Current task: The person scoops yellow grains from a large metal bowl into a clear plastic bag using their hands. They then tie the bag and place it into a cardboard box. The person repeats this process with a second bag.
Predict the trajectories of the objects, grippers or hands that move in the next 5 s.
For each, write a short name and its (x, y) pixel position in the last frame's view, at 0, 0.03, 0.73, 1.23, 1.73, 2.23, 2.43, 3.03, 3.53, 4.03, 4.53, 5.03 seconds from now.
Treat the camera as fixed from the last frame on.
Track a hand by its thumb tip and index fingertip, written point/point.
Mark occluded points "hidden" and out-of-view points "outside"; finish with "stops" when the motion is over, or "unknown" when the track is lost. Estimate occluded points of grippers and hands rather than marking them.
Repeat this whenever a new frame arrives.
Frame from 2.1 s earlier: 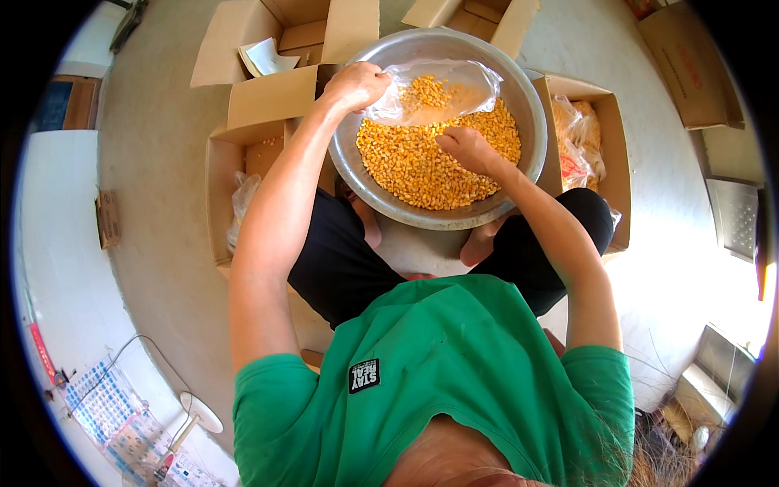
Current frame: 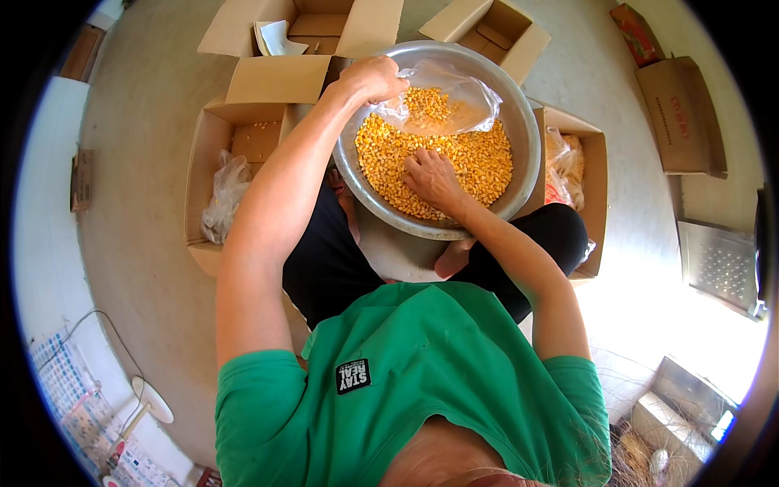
right hand: (407, 177)/(412, 167) (407, 177)/(413, 168) (413, 167)/(422, 165) (412, 167)/(420, 169) (441, 118)/(437, 125) (433, 73)/(430, 80) (441, 76)/(441, 75) (450, 150)/(458, 142) (422, 177)/(432, 168) (416, 183)/(427, 177) (420, 171)/(428, 172) (441, 93)/(440, 108)

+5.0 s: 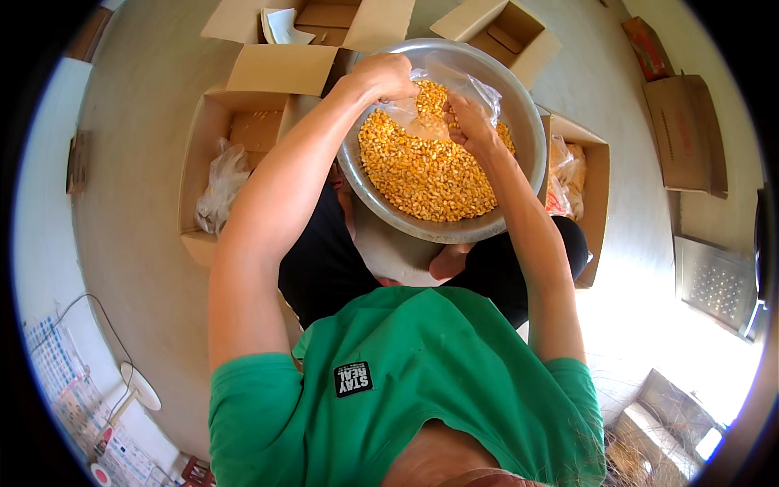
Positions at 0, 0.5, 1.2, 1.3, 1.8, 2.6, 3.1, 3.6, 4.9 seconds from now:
left hand: (412, 89)/(393, 89) (419, 85)/(408, 80) (412, 83)/(397, 78) (411, 83)/(396, 78) (411, 83)/(395, 78) (401, 88)/(392, 88) (410, 85)/(397, 81) (419, 85)/(405, 81) (413, 87)/(396, 83)
right hand: (449, 92)/(447, 107) (445, 83)/(444, 79) (472, 153)/(482, 148) (459, 157)/(471, 150) (421, 184)/(436, 174) (427, 173)/(432, 179) (449, 111)/(451, 127) (442, 82)/(443, 72) (399, 185)/(408, 179)

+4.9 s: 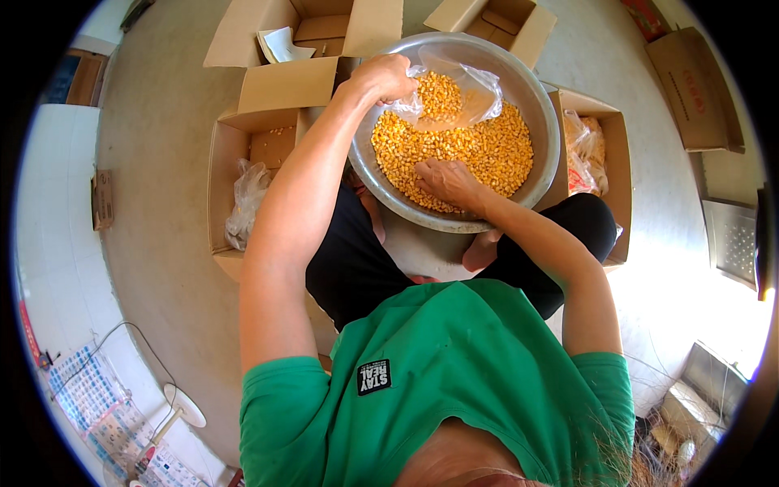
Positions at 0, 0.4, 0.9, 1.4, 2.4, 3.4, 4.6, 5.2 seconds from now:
right hand: (419, 181)/(427, 175) (425, 169)/(435, 172) (443, 117)/(441, 131) (441, 70)/(438, 77) (500, 145)/(506, 139) (447, 178)/(457, 174) (453, 93)/(449, 101) (451, 84)/(448, 98)

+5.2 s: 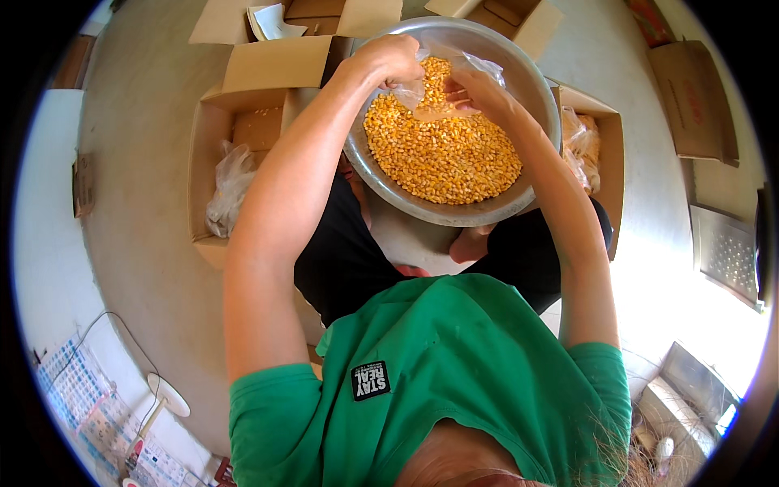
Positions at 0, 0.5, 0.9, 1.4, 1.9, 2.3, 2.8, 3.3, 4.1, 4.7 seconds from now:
clear plastic bag: (438, 83) (449, 83) (447, 84) (447, 83) (448, 84) (446, 79) (454, 73) (446, 81) stops
left hand: (420, 73)/(404, 68) (417, 70)/(402, 65) (414, 68)/(398, 65) (410, 72)/(392, 68) (410, 73)/(389, 70) (394, 75)/(381, 66) (397, 76)/(384, 68) (399, 72)/(389, 64) (401, 70)/(388, 67) (400, 73)/(384, 74)
right hand: (452, 71)/(446, 84) (492, 138)/(500, 129) (452, 156)/(462, 145) (425, 177)/(434, 166) (431, 164)/(438, 166) (451, 97)/(445, 109) (403, 80)/(401, 79) (436, 132)/(439, 128) (411, 181)/(419, 174) (425, 177)/(430, 176)

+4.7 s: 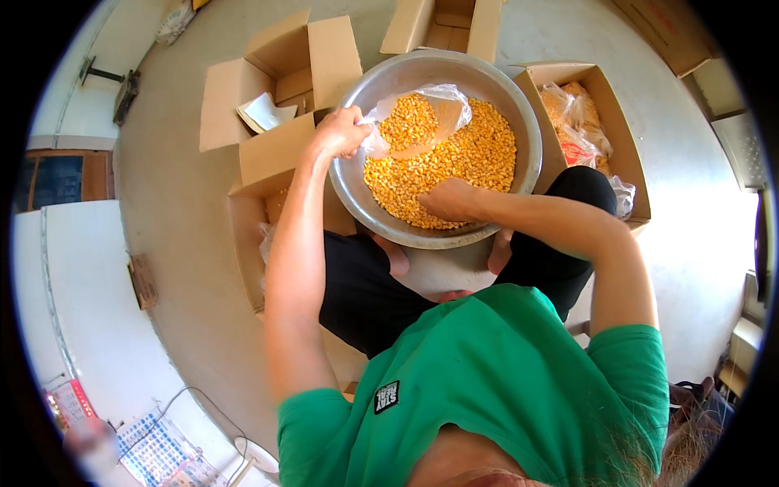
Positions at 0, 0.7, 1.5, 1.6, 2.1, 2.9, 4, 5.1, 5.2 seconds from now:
left hand: (370, 127)/(359, 133) (369, 129)/(358, 131) (387, 109)/(389, 112) (388, 109)/(388, 113) (376, 115)/(376, 135) (377, 109)/(386, 129) stops
right hand: (432, 207)/(438, 205) (434, 228)/(439, 226) (415, 183)/(425, 197) (414, 180)/(424, 194) (415, 122)/(418, 133) (428, 128)/(445, 148) (456, 154)/(460, 145) (444, 205)/(453, 197) (441, 199)/(449, 194)

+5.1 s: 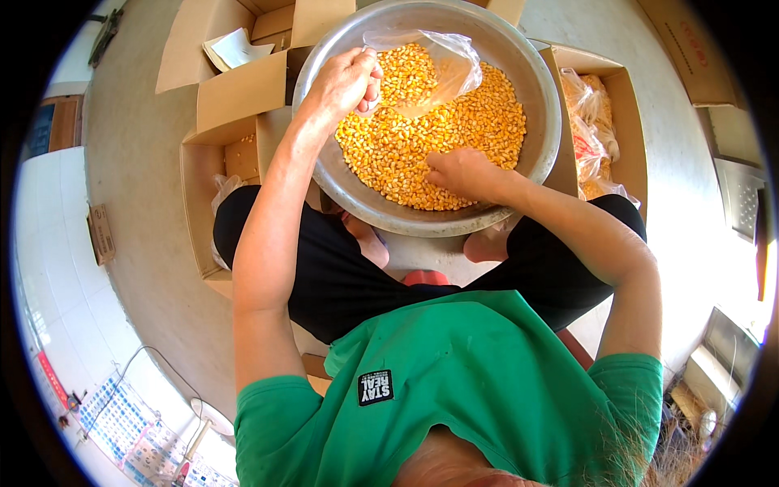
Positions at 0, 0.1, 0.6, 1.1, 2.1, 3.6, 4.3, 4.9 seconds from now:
right hand: (430, 178)/(442, 170) (428, 172)/(437, 167) (412, 84)/(416, 98) (401, 55)/(398, 54) (408, 198)/(408, 184) (417, 184)/(424, 193) (411, 82)/(415, 93) (405, 79)/(413, 96)

